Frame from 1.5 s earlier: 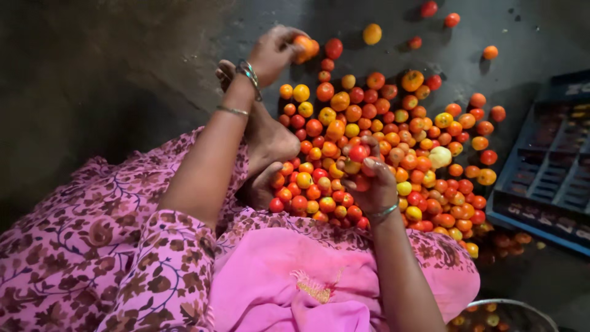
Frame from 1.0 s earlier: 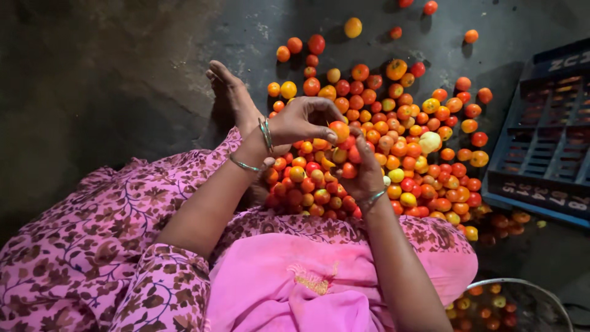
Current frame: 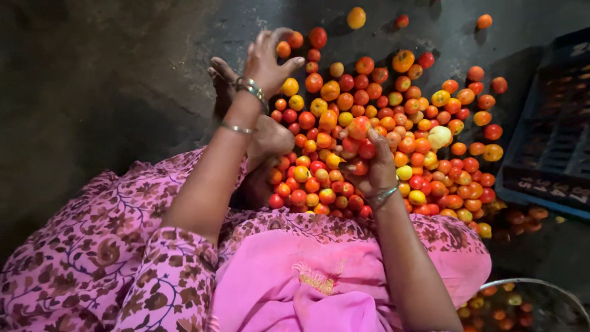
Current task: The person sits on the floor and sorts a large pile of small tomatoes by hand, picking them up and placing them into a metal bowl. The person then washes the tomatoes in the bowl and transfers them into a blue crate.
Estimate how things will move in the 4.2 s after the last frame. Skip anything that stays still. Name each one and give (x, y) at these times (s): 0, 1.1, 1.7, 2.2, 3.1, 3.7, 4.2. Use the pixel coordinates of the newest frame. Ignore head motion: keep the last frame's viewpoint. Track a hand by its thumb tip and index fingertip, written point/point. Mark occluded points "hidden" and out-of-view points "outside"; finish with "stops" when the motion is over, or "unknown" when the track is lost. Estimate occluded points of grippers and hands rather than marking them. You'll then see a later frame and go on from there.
handful of red tomatoes: (359, 150) (357, 152) (338, 163) (335, 164) (456, 201) (486, 326) hidden
orange-red tomato: (360, 127) (358, 130) (335, 142) (331, 145) hidden hidden hidden
handful of orange-red tomatoes: (298, 48) (313, 77) (317, 79) (316, 81) (454, 226) hidden hidden
left hand: (305, 65)/(296, 38) (303, 106)/(317, 71) (305, 105)/(324, 72) (306, 106)/(324, 74) (429, 234)/(439, 183) (470, 306)/(483, 286) (351, 118)/(352, 87)
right hand: (374, 132)/(354, 130) (372, 130)/(353, 131) (348, 137)/(328, 142) (344, 139)/(326, 144) (463, 197)/(448, 176) (509, 299)/(522, 288) (392, 192)/(400, 176)

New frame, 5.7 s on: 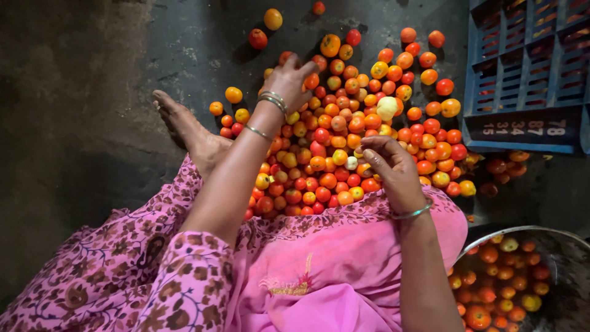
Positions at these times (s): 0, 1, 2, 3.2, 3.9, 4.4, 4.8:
few ripe red tomatoes: (290, 61) (289, 64) (321, 94) (338, 142) (334, 143) (516, 226) hidden
left hand: (308, 97)/(315, 67) (309, 97)/(318, 72) (332, 106)/(333, 85) (334, 156)/(336, 128) (312, 136)/(313, 130) (217, 104)/(199, 76) (228, 108)/(199, 81)

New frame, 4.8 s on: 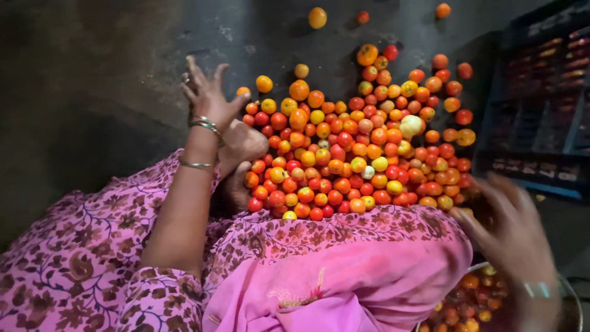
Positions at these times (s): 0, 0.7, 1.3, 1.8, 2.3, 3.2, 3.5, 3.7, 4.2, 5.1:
pale cream tomato: (411, 125) (411, 125) (411, 125) (411, 125) (411, 125) (411, 125) (411, 125) (411, 125) (411, 125) (373, 99)
handful of red and orange tomatoes: hidden hidden (451, 35) (455, 32) (402, 71) (420, 76) (449, 111) (431, 130) (479, 251) hidden
small red tomato: hidden hidden hidden hidden hidden (327, 52) (263, 32) (286, 58) (451, 242) hidden
left hand: (248, 96)/(223, 63) (259, 128)/(247, 98) (261, 79)/(251, 47) (302, 61)/(296, 43) (311, 52)/(306, 36) (323, 55)/(323, 42) (277, 33)/(271, 18) (296, 58)/(286, 45) (452, 253)/(452, 240) (231, 104)/(214, 71)
right hand: (461, 219)/(481, 187) (368, 26)/(373, 5) (438, 32)/(445, 22) (440, 36)/(448, 21) (402, 85)/(392, 63) (418, 78)/(422, 59) (462, 109)/(449, 90) (444, 120)/(429, 106) (486, 252)/(478, 234) (404, 123)/(399, 105)

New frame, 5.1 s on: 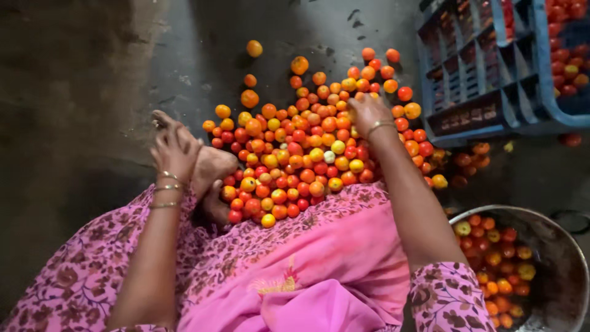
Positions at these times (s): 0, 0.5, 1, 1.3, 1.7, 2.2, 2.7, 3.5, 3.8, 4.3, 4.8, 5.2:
pale cream tomato: (318, 102) (299, 96) (268, 57) stops
handful of small orange tomatoes: hidden hidden hidden (336, 90) (323, 97) (329, 89) (323, 82) (377, 102) (429, 178) (291, 170) (290, 172) (289, 174)
left hand: (205, 139)/(183, 116) (234, 151)/(208, 132) (234, 152)/(210, 138) (235, 153)/(211, 136) (235, 153)/(210, 136) (234, 153)/(210, 136) (232, 153)/(208, 138) (228, 150)/(202, 135) (227, 150)/(193, 125) (295, 183)/(294, 154) (286, 182)/(287, 161) (272, 166)/(280, 162)
right hand: (359, 116)/(350, 102) (307, 105)/(313, 89) (321, 106)/(309, 91) (336, 80)/(335, 77) (317, 93)/(317, 91) (332, 77)/(322, 85) (313, 74)/(319, 72) (386, 85)/(374, 97) (427, 170)/(416, 158) (291, 169)/(284, 161) (276, 167)/(268, 173) (291, 180)/(288, 168)

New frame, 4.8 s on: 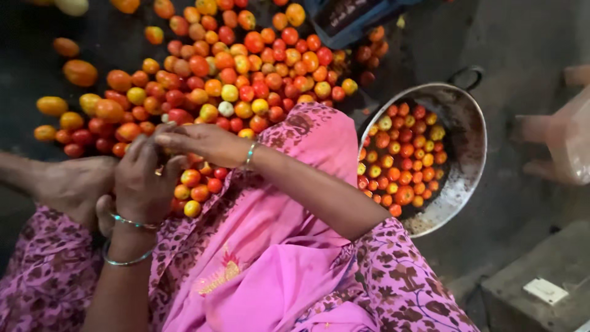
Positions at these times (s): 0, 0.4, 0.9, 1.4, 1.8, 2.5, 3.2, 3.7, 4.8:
handful of ripe red tomatoes: hidden hidden hidden outside outside outside outside (240, 17) (217, 35)
left hand: (184, 157)/(172, 132) (154, 148)/(163, 137) (26, 158)/outside (100, 155)/(37, 134) (102, 152)/(50, 139) (101, 153)/(54, 143) (98, 149)/(53, 142) (94, 147)/(52, 141) (187, 97)/(187, 77)
right hand: (167, 142)/(165, 151) (187, 153)/(180, 138) (368, 126)/(375, 91) outside (258, 3)/outside outside outside (248, 35)/(233, 22) (212, 25)/(207, 14)

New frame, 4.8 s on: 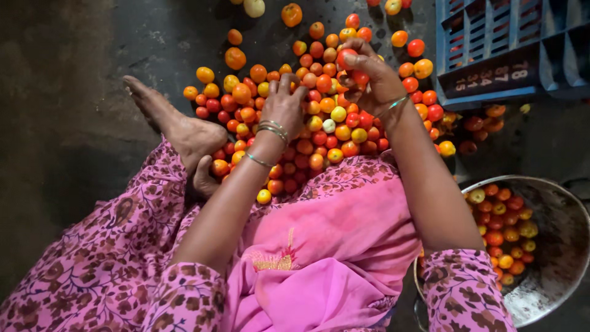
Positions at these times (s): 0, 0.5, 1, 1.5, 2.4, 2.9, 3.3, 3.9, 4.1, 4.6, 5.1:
handful of ripe red tomatoes: (352, 68) (327, 85) (327, 84) (392, 49) (430, 150) (493, 266) hidden hidden hidden hidden hidden
few orange-red tomatoes: hidden (293, 95) (303, 91) (287, 91) (407, 171) (471, 272) hidden hidden hidden hidden hidden
few orange and red tomatoes: hidden hidden hidden hidden hidden hidden hidden (378, 103) (374, 107) (365, 89) (406, 57)
left hand: (297, 107)/(304, 91) (297, 95)/(297, 90) (299, 96)/(297, 82) (290, 90)/(290, 80) (413, 179)/(417, 162) (466, 292)/(494, 257) (289, 139)/(281, 118) (287, 142)/(282, 124) (291, 142)/(286, 125) (295, 137)/(294, 117) (298, 136)/(297, 116)
right hand: (350, 59)/(349, 48) (320, 93)/(322, 77) (324, 101)/(324, 80) (405, 32)/(379, 28) (427, 162)/(431, 138) (499, 219)/(515, 202) (349, 118)/(351, 97) (371, 108)/(376, 95) (365, 119)/(368, 102) (356, 106)/(364, 80) (406, 55)/(396, 46)

